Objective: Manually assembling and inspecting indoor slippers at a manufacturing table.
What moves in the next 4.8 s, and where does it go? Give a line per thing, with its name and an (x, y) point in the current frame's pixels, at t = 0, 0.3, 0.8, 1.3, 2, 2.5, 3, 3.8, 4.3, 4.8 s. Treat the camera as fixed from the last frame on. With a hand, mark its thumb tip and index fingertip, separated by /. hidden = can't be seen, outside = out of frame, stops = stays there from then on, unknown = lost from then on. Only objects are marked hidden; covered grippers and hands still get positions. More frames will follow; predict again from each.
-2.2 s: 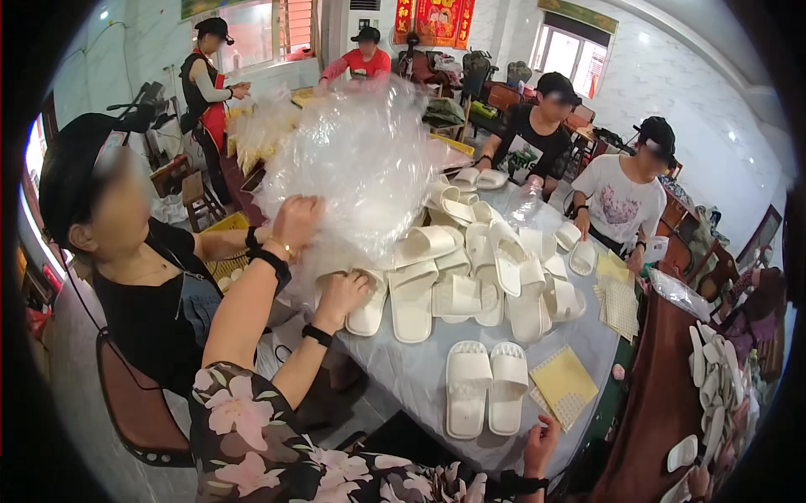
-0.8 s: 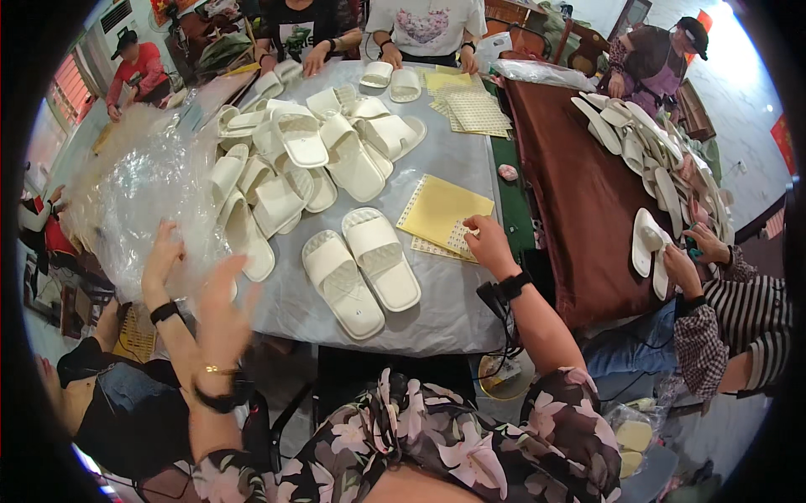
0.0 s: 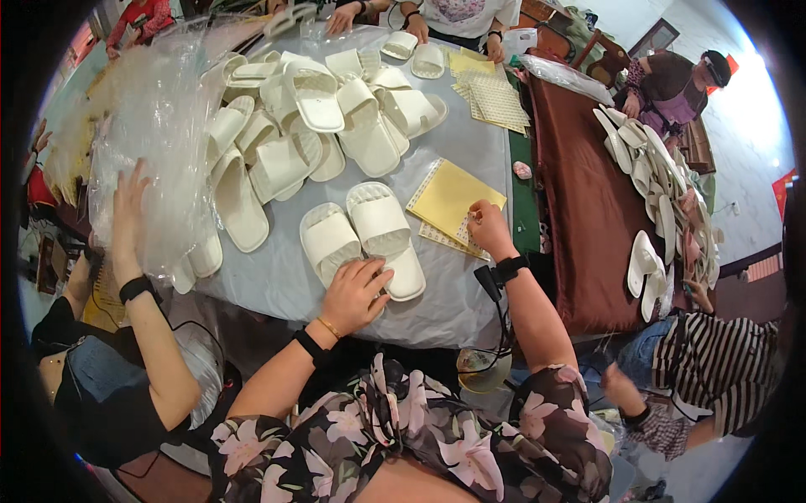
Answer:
right hand: (471, 222)/(471, 210) (472, 223)/(473, 211) (472, 224)/(474, 212) (473, 225)/(476, 214) (415, 266)/(410, 260) (407, 262)/(402, 257) (407, 263)/(402, 256) (415, 267)/(406, 259) (409, 265)/(401, 251) (415, 274)/(422, 250)

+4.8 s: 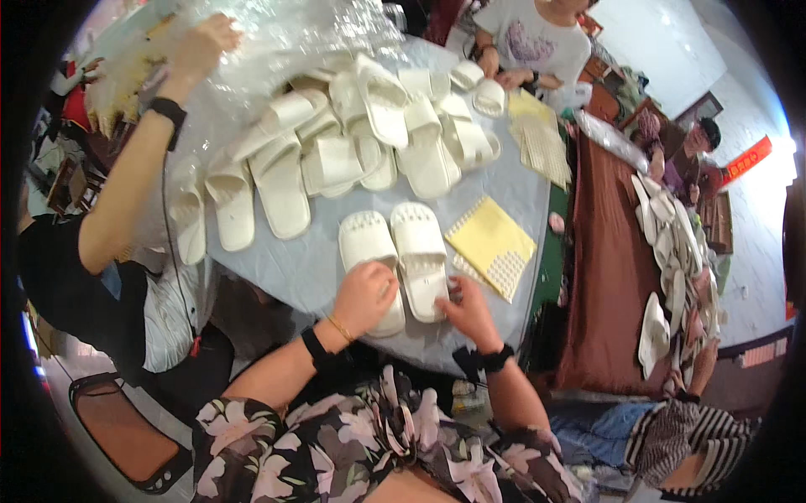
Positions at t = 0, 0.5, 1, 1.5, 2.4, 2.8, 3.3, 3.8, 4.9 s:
pair of white slide slippers: (394, 267) (393, 263) (362, 116) (340, 184) stops
pair of white slide slippers: hidden hidden hidden hidden hidden (664, 281) (664, 281) (646, 281) (610, 292)
left hand: (399, 293)/(399, 278) (418, 280)/(396, 263) (379, 112)/(359, 104) (342, 211)/(340, 183) (354, 265)/(359, 236) (331, 275)/(333, 249) (333, 282)/(333, 259) (336, 282)/(336, 263) (337, 283)/(337, 266)
right hand: (438, 301)/(450, 280) (426, 310)/(438, 289) (432, 311)/(436, 296) (431, 313)/(433, 297) (436, 315)/(438, 302) (457, 312)/(456, 300) (596, 315)/(599, 306) (624, 299)/(631, 294) (596, 310)/(606, 292)

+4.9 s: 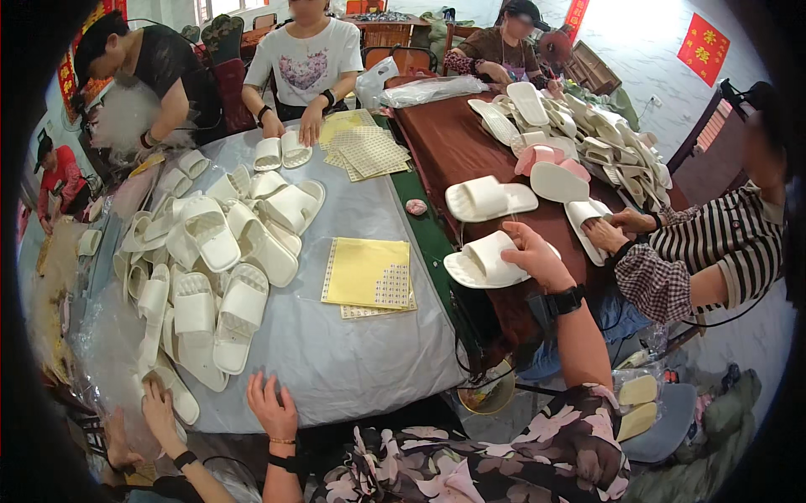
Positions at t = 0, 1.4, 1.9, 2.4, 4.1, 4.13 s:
pair of white slide slippers: (494, 234) (453, 244) (372, 327) (321, 373) (308, 355) (308, 355)
left hand: (282, 391)/(271, 379) (300, 379)/(290, 370) (315, 393)/(296, 373) (331, 404)/(289, 379) (356, 377)/(343, 350) (357, 377)/(343, 350)
right hand: (504, 251)/(505, 225) (459, 227)/(444, 216) (421, 304)/(405, 286) (384, 351)/(373, 324) (385, 298)/(384, 292) (385, 298)/(384, 292)

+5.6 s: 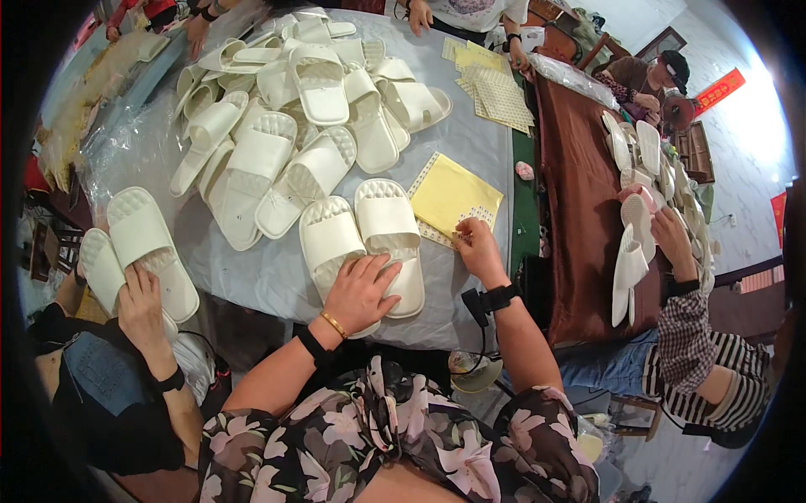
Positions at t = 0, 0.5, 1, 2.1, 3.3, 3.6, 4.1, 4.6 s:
pair of white slide slippers: (363, 254) (363, 254) (363, 254) (363, 254) (365, 253) (362, 271) (261, 66) (231, 79)
left hand: (395, 298)/(399, 265) (396, 298)/(395, 262) (397, 298)/(393, 263) (399, 299)/(399, 270) (397, 273)/(369, 239) (395, 293)/(365, 257) (289, 96)/(263, 64) (318, 209)/(308, 158)
right hand: (456, 240)/(460, 229) (461, 239)/(462, 234) (409, 270)/(409, 267) (419, 264)/(421, 247) (428, 277)/(425, 267) stops

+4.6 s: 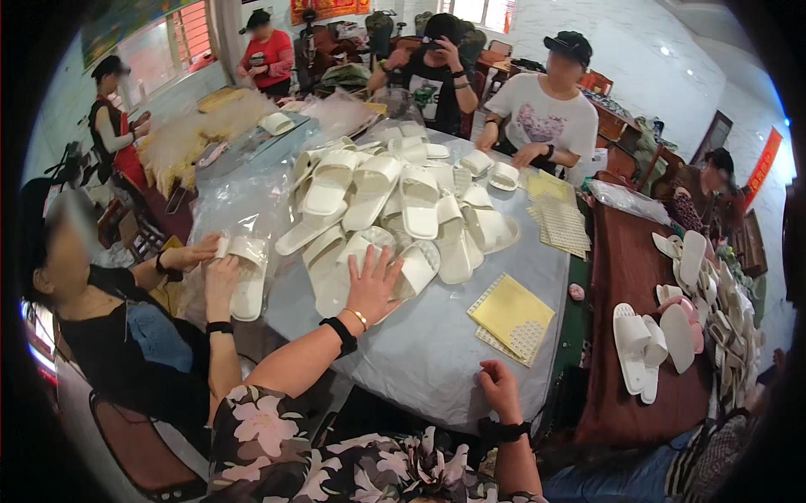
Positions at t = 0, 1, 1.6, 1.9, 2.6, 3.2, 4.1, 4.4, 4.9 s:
pair of white slide slippers: (639, 351) (635, 344) (570, 340) (443, 350) (434, 346) stops
left hand: (399, 302)/(400, 259) (370, 287)/(376, 247) (398, 349)/(396, 318) (405, 359)/(394, 325) (399, 349)/(399, 319) (414, 366)/(428, 357) (417, 370)/(428, 362) stops
right hand: (481, 373)/(482, 366) (636, 347)/(643, 350) (584, 343)/(590, 344) (459, 349)/(466, 352) (470, 364)/(479, 350) (432, 388)/(429, 382) (418, 390)/(419, 387) stops

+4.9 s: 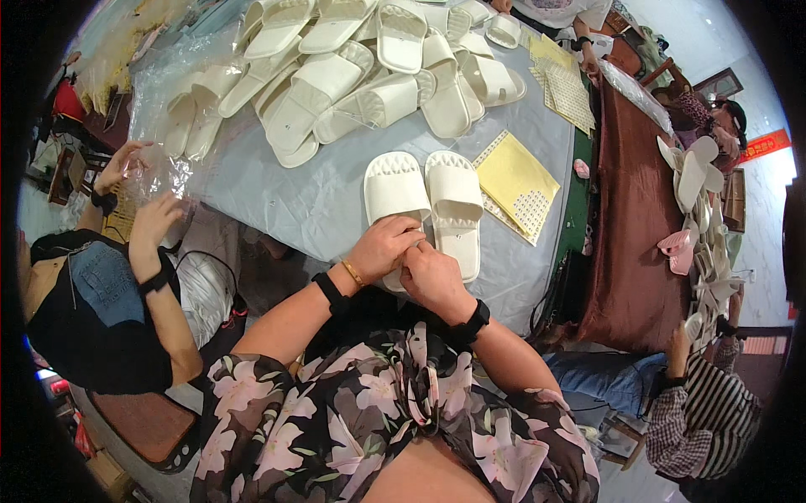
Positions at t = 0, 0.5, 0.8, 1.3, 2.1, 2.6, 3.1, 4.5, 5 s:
pair of white slide slippers: (423, 219) (425, 218) (424, 218) (424, 218) (424, 218) (425, 217) (426, 219) (396, 140) (315, 19)
left hand: (411, 248)/(422, 236) (411, 246)/(423, 236) (411, 246)/(422, 235) (412, 247)/(423, 236) (412, 246)/(424, 237) (412, 244)/(424, 235) (411, 245)/(423, 237) (431, 182)/(399, 144) (360, 93)/(344, 54)
right hand: (406, 266)/(412, 264) (461, 240)/(461, 243) (429, 264)/(431, 259) (410, 275)/(412, 273) (464, 238)/(464, 240) (465, 236)/(474, 231) (469, 228)/(477, 232) (474, 238)/(478, 235) (465, 241)/(470, 237)

